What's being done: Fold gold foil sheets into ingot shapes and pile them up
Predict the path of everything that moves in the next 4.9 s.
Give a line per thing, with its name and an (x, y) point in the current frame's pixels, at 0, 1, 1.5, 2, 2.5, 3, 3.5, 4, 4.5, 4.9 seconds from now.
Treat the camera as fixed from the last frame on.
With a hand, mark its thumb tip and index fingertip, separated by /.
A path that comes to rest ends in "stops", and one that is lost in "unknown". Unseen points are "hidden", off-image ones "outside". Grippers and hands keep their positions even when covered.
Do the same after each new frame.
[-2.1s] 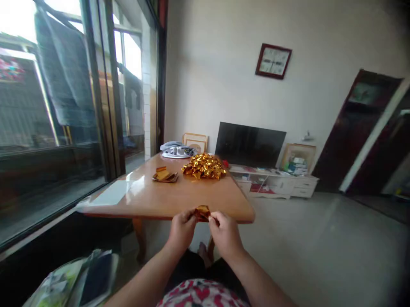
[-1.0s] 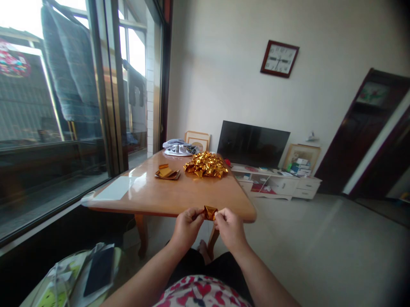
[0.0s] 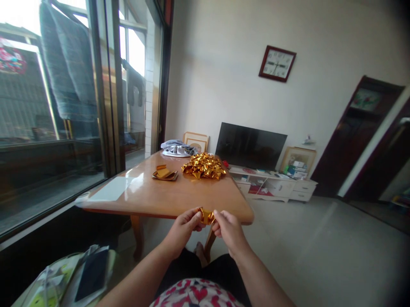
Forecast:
folded gold foil ingot: (207, 217) (201, 209) (200, 210) (201, 195) (205, 189) stops
left hand: (203, 214)/(207, 213) (192, 204)/(199, 209) (191, 204)/(199, 209) (195, 191)/(199, 192) (202, 185)/(205, 184) (206, 192)/(204, 182) (206, 194)/(204, 184) (204, 190)/(201, 194) (202, 192)/(201, 197) (201, 192)/(201, 197)
right hand: (216, 211)/(216, 223) (212, 212)/(207, 206) (208, 215)/(204, 206) (211, 197)/(208, 193) (211, 190)/(207, 187) (211, 188)/(209, 184) (212, 189)/(210, 189) (214, 189)/(213, 195) (211, 190)/(210, 196) (210, 190)/(210, 197)

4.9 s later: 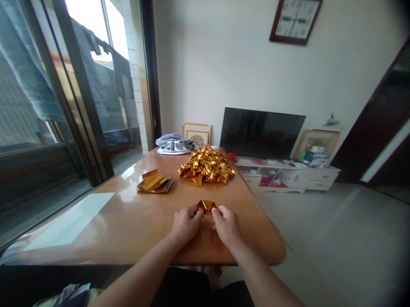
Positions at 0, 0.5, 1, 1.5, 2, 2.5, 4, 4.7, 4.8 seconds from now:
folded gold foil ingot: (206, 206) (205, 202) (208, 203) (206, 197) (206, 198) (199, 192) (200, 196) stops
left hand: (202, 212)/(202, 220) (200, 207)/(201, 213) (203, 207)/(203, 211) (210, 208)/(208, 186) (209, 206)/(208, 197) (204, 198)/(200, 186) (195, 198)/(196, 191) stops
right hand: (215, 209)/(214, 219) (214, 205)/(216, 214) (214, 207)/(214, 214) (215, 202)/(214, 206) (214, 202)/(214, 206) (209, 192)/(212, 197) (206, 198)/(210, 202) stops

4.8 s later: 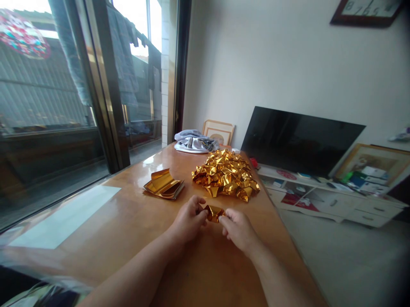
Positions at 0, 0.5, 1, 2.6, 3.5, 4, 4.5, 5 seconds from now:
folded gold foil ingot: (214, 213) (210, 209) (198, 201) (213, 167) hidden hidden hidden hidden
left hand: (209, 213)/(206, 206) (204, 211)/(205, 207) (196, 203)/(195, 202) (218, 158)/(215, 158) (216, 164)/(217, 161) (217, 161)/(212, 165) (216, 165)/(212, 167) (212, 156)/(209, 161)
right hand: (221, 218)/(223, 226) (227, 207)/(227, 219) (222, 210)/(225, 221) (217, 217)/(219, 224) stops

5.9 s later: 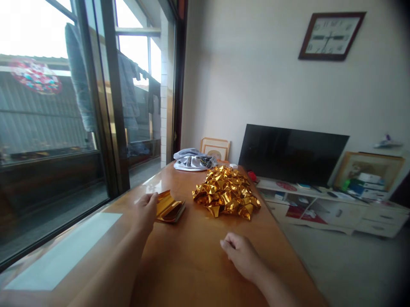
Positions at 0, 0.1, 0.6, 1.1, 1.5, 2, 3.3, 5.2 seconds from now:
gold foil sheet with white back: (167, 205) (167, 205) (169, 205) (170, 203) (187, 202) (213, 235) (221, 244) (221, 238)
right hand: (223, 242)/(229, 253) (223, 243)/(229, 254) (224, 244)/(230, 255) (223, 245)/(229, 254) (224, 240)/(228, 251) (226, 234)/(227, 221) (231, 243)/(225, 240) (230, 260)/(228, 262)

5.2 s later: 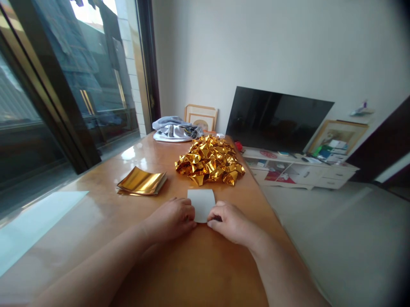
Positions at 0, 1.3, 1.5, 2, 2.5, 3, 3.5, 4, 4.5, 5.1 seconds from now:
left hand: (196, 224)/(193, 225) (192, 216)/(185, 219) (192, 217)/(186, 217) (194, 219)/(206, 222) (195, 220)/(207, 222) (194, 221)/(205, 222) (193, 221)/(204, 222) (193, 220)/(206, 222) (194, 220)/(206, 222) (188, 218)/(197, 221)
right hand: (211, 222)/(209, 225) (212, 216)/(217, 219) (212, 215)/(217, 218) (215, 214)/(218, 219) (221, 215)/(222, 215) (214, 233)/(206, 218) (215, 236)/(208, 216) (224, 231)/(220, 218) (214, 218)/(213, 218) (207, 222)/(207, 221)

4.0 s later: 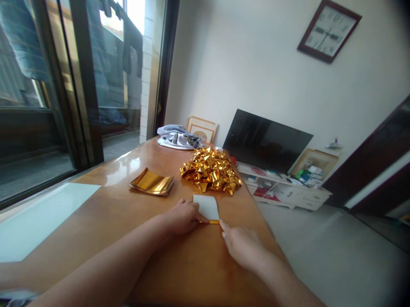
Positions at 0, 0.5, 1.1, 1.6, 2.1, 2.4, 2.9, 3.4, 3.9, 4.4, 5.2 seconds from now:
gold foil sheet with white back: (206, 209) (205, 209) (204, 209) (204, 209) (203, 208) (204, 208) (203, 209) (206, 209) (206, 209) (205, 210) (208, 199)
left hand: (200, 222)/(210, 225) (201, 222)/(210, 225) (195, 220)/(203, 224) (193, 221)/(201, 220) (193, 220)/(201, 220) (194, 219)/(201, 220) (194, 218)/(200, 218) (194, 219)/(200, 218) (193, 218)/(199, 219) (192, 219)/(199, 219) (202, 195)/(194, 202)
right hand: (226, 234)/(221, 223) (217, 222)/(216, 223) (210, 226)/(210, 225) (203, 225)/(204, 221) (198, 225)/(207, 223) (196, 225)/(206, 221) (203, 226)/(203, 221) (217, 226)/(227, 225) (225, 223)/(227, 224) (218, 226)/(218, 223) (216, 212)/(218, 215)

